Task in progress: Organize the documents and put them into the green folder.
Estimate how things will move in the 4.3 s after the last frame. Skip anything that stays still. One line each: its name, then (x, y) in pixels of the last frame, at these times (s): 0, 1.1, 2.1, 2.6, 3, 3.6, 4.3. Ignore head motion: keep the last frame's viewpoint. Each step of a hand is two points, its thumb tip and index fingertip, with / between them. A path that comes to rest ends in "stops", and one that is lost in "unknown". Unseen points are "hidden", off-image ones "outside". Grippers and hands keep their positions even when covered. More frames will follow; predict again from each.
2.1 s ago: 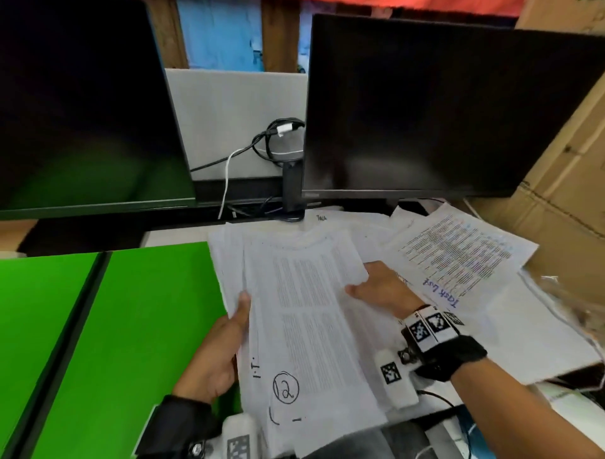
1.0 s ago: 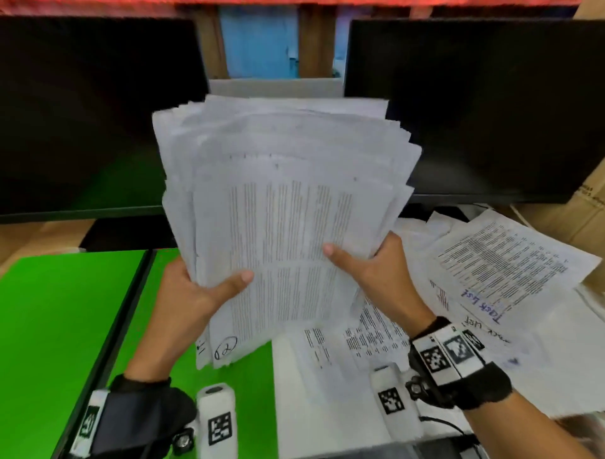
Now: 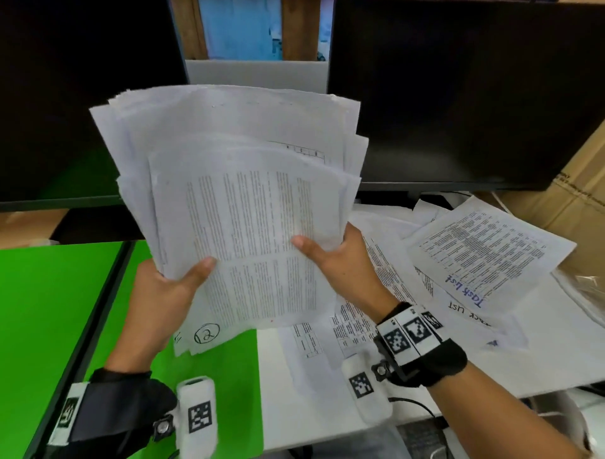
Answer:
thick stack of printed papers: (241, 218) (187, 194) (204, 209) (220, 218) (234, 220) (271, 222) (257, 226)
sheets with blue Task List heading: (487, 254) (415, 279) (378, 310) (382, 289) (391, 285) (473, 266) (551, 226)
left hand: (216, 259)/(203, 243) (182, 240)/(176, 239) (186, 250)/(179, 238) (211, 257)/(201, 248) (227, 258)/(220, 245) (262, 258)/(257, 247) (246, 258)/(239, 247)
right hand: (296, 239)/(303, 217) (461, 252)/(460, 252) (408, 280)/(422, 263) (426, 278)/(436, 273) (424, 279)/(438, 272) (525, 276)/(522, 279) outside

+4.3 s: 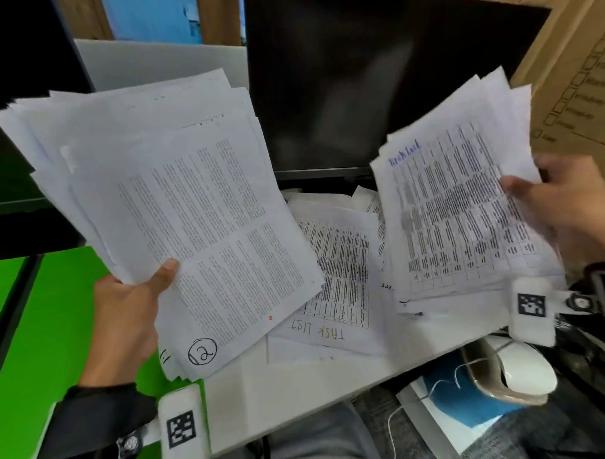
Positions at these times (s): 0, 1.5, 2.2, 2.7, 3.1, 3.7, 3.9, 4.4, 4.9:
thick stack of printed papers: (184, 222) (191, 253) (156, 304) (175, 206) (175, 146) (193, 194) (190, 197) (181, 201) (172, 201)
sheets with blue Task List heading: (458, 199) (357, 162) (229, 263) (191, 194) (189, 163) (200, 231) (199, 233) (189, 237) (188, 239)
left hand: (175, 258)/(165, 247) (167, 269)/(158, 256) (178, 293)/(188, 283) (141, 232)/(139, 212) (132, 213)/(119, 188) (159, 250)/(133, 215) (166, 253)/(130, 215) (151, 262)/(132, 212) (144, 244)/(130, 223)
right hand: (499, 174)/(496, 169) (394, 149)/(394, 145) (261, 244)/(256, 236) (251, 198)/(284, 152) (251, 184)/(273, 168) (248, 218)/(264, 194) (247, 215)/(266, 195) (232, 224)/(254, 181) (245, 233)/(253, 211)

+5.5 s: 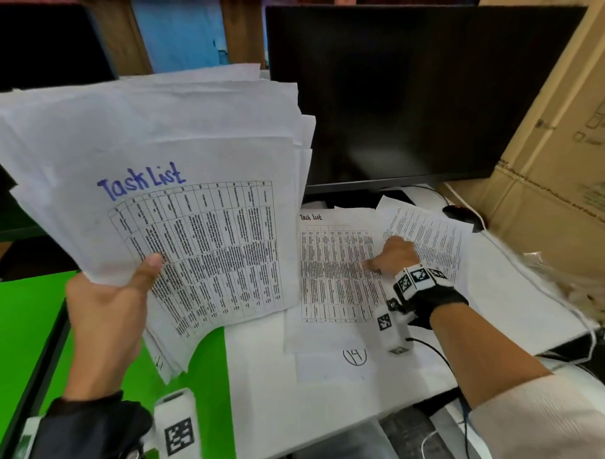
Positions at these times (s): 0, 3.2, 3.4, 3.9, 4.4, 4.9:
thick stack of printed papers: (180, 208) (168, 215) (166, 215) (160, 215) (151, 216) (160, 223)
sheets with blue Task List heading: (203, 246) (189, 255) (188, 255) (184, 253) stops
sheets with black Task List heading: (340, 274) (369, 293) (369, 295) (378, 271) (369, 225) (391, 192)
left hand: (156, 250)/(147, 237) (153, 256)/(148, 256) (150, 262)/(141, 250) (147, 260)/(135, 244) (145, 260)/(127, 236) (147, 262)/(127, 237)
right hand: (359, 267)/(387, 260) (420, 255)/(426, 248) (423, 252)/(422, 249) (399, 226)/(414, 197) (419, 157)/(416, 134) (375, 143)/(357, 144)

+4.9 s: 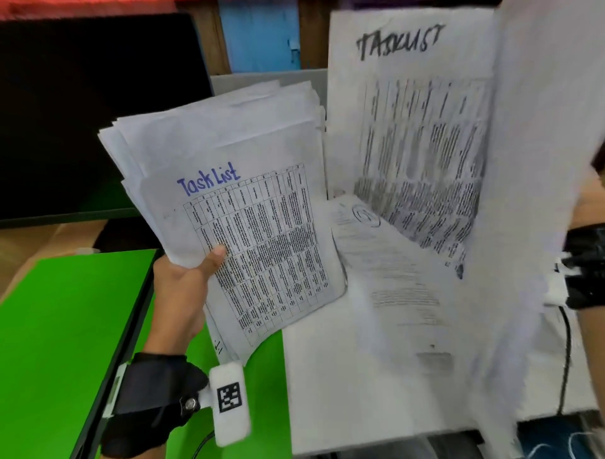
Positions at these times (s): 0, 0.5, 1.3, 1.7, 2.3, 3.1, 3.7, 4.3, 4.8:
thick stack of printed papers: (236, 213) (240, 210) (245, 213) (244, 216) (246, 213) (243, 213) (250, 209) (248, 213) (249, 214)
sheets with blue Task List heading: (255, 241) (259, 242) (265, 244) (264, 246) (265, 243) (264, 244) (268, 243) (269, 241) hidden
sheets with black Task List heading: (492, 199) (490, 181) (408, 305) (411, 303) (440, 296) (432, 299) (431, 299) (468, 208) (268, 238)
left hand: (223, 248)/(209, 224) (227, 245)/(214, 222) (232, 245)/(219, 220) (232, 247)/(222, 226) (234, 247)/(221, 222) (236, 246)/(222, 222) (241, 246)/(231, 226) (236, 244)/(228, 226) (245, 257)/(244, 234)
right hand: (465, 144)/(442, 145) (559, 131)/(549, 129) (448, 269)/(445, 268) (448, 269)/(455, 257) (496, 272)/(502, 266) (489, 263)/(489, 261) (468, 262)/(471, 259) (514, 167)/(516, 147) (312, 190)/(312, 181)

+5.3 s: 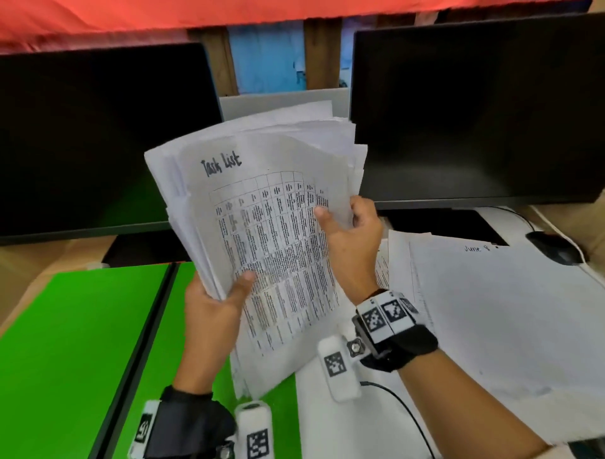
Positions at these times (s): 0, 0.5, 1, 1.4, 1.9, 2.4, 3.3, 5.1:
thick stack of printed papers: (260, 241) (267, 215) (267, 225) (263, 222) (248, 205) (268, 214) (258, 218) (273, 228)
sheets with black Task List heading: (274, 256) (272, 234) (270, 245) (272, 247) (263, 228) (283, 236) (270, 239) hidden
sheets marked June 8: (496, 312) (496, 312) (496, 312) (496, 312) (479, 308) (515, 294) (492, 271) (293, 258)
left hand: (256, 273)/(240, 255) (234, 251)/(225, 223) (247, 263)/(228, 232) (249, 270)/(235, 230) (235, 247)/(230, 232) (256, 253)/(248, 239) (247, 259)/(243, 241) (252, 264)/(257, 254)
right hand: (316, 207)/(333, 200) (319, 230)/(330, 201) (323, 240)/(339, 214) (316, 227)/(330, 198) (486, 290)/(549, 283) (554, 273)/(566, 275) (533, 243)/(534, 239) (338, 212)/(340, 200)

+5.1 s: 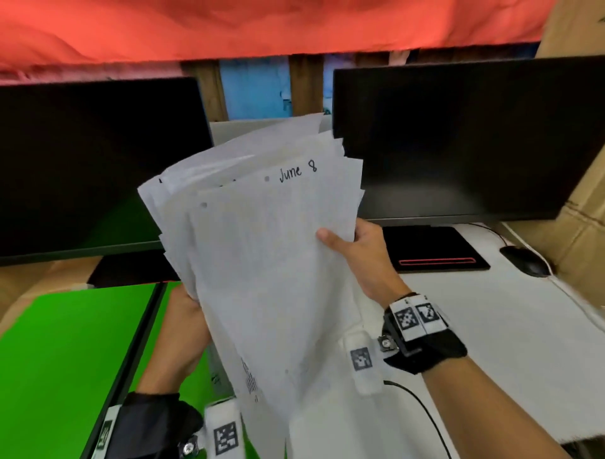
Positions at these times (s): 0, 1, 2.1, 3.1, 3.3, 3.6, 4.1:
thick stack of printed papers: (260, 246) (283, 213) (320, 246) (315, 246) (315, 232) (319, 247) (326, 244)
sheets with black Task List heading: hidden hidden (304, 179) (308, 176) (308, 161) (311, 178) (309, 168)
sheets marked June 8: (279, 274) (297, 245) (326, 269) (321, 270) (321, 257) (328, 272) (332, 274)
left hand: (240, 281)/(245, 272) (262, 254)/(250, 228) (291, 285)/(275, 262) (284, 260)/(264, 240) (291, 267)/(274, 247) (285, 270)/(254, 237) (287, 254)/(273, 226)
right hand: (322, 231)/(324, 219) (337, 228)/(350, 212) (380, 236)/(380, 222) (363, 251)/(377, 230) (366, 235)/(370, 224) (378, 225)/(390, 201) (367, 221)/(377, 200)

